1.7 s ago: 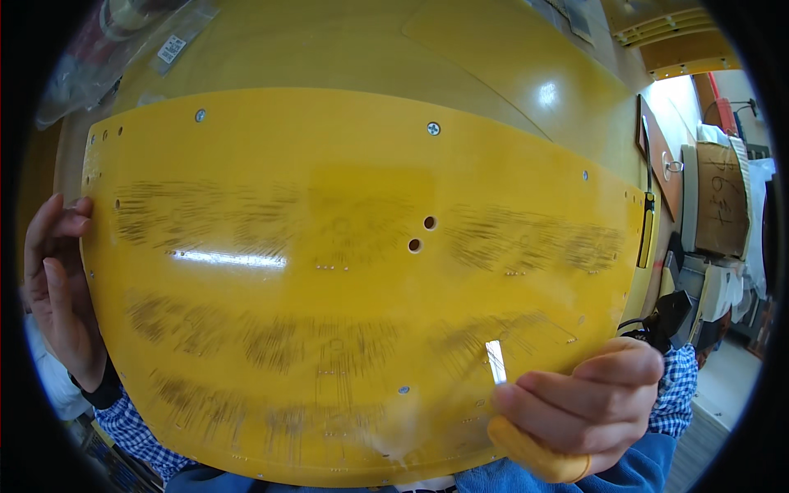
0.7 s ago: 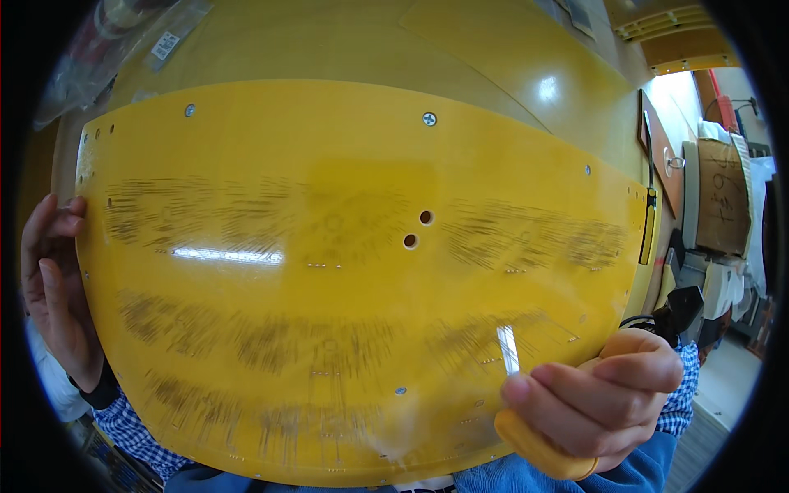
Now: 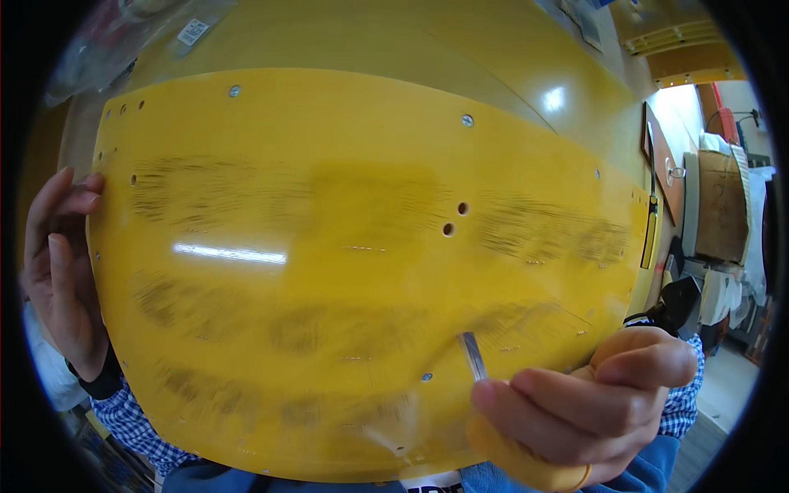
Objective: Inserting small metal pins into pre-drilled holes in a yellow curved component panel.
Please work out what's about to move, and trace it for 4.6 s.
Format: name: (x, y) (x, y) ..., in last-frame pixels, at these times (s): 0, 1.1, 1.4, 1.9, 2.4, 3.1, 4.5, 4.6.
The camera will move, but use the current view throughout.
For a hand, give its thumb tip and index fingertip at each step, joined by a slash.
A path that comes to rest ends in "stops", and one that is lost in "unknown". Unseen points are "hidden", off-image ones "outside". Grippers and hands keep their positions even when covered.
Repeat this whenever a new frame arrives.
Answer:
bunch of thin metal pins: (473, 356) (485, 336) (481, 359) (479, 349) (479, 382) (476, 353) (493, 347) (492, 345)
right hand: (499, 477)/(504, 411) (496, 399)/(490, 413) (493, 421)/(493, 424) (500, 480)/(501, 421) (498, 443)/(492, 441) (490, 434)/(484, 407) (500, 415)/(496, 417) (501, 415)/(496, 416)

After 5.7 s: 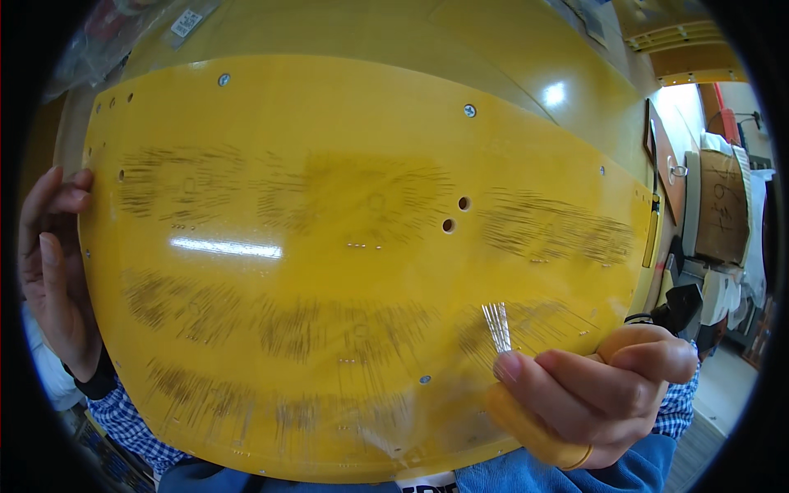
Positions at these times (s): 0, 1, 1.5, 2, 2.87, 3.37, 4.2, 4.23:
bunch of thin metal pins: (497, 328) (478, 351) (503, 345) (486, 356) (501, 375) (504, 343) (506, 366) (504, 366)
right hand: (514, 391)/(506, 390) (514, 437)/(512, 418) (505, 414)/(499, 414) (510, 408)/(504, 416) (519, 421)/(505, 429) (515, 402)/(501, 415) (520, 420)/(523, 422) (519, 418)/(522, 420)

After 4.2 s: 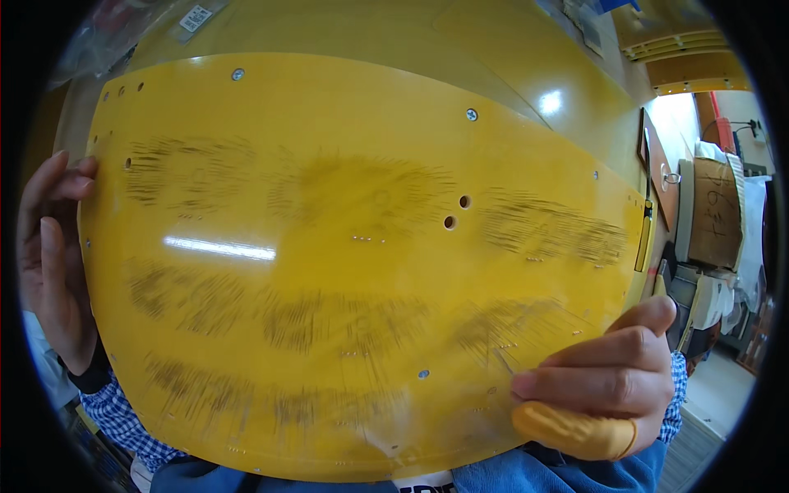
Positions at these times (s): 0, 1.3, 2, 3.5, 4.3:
bunch of thin metal pins: (504, 361) (485, 343) (483, 336) (491, 358) (499, 375)
right hand: (520, 412)/(522, 415) (497, 400)/(496, 403) (500, 405)/(493, 411) (500, 421)/(490, 421) (518, 420)/(504, 433)

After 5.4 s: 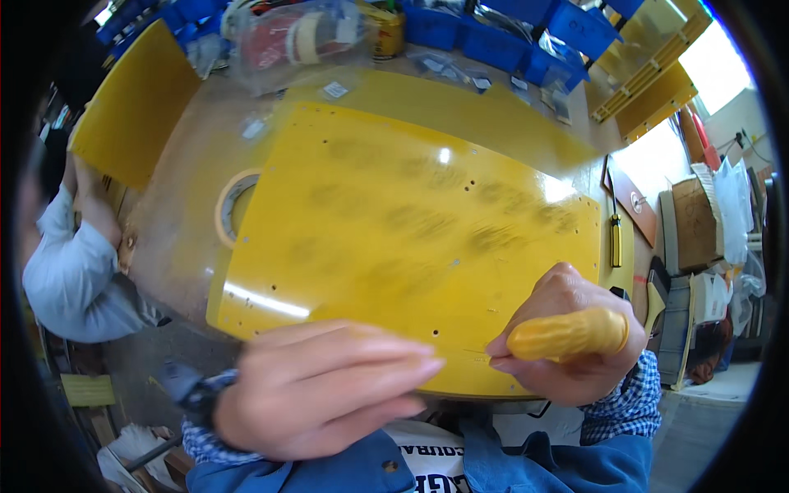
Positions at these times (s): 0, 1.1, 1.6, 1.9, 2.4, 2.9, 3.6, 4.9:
bunch of thin metal pins: (478, 354) (487, 267) (504, 294) (501, 309) (479, 435) (477, 444) hidden (490, 275)
left hand: (424, 400)/(423, 364) (430, 388)/(442, 386) (423, 388)/(434, 386) (427, 386)/(435, 383) (462, 420)/(479, 422) (456, 447)/(476, 445) (135, 277)/(153, 267) (240, 152)/(257, 134)
right hand: (508, 350)/(515, 336) (515, 325)/(512, 300) (526, 354)/(522, 326) (513, 376)/(515, 339) (504, 441)/(499, 432) (471, 462)/(484, 456) (617, 307)/(624, 297) (501, 313)/(498, 299)

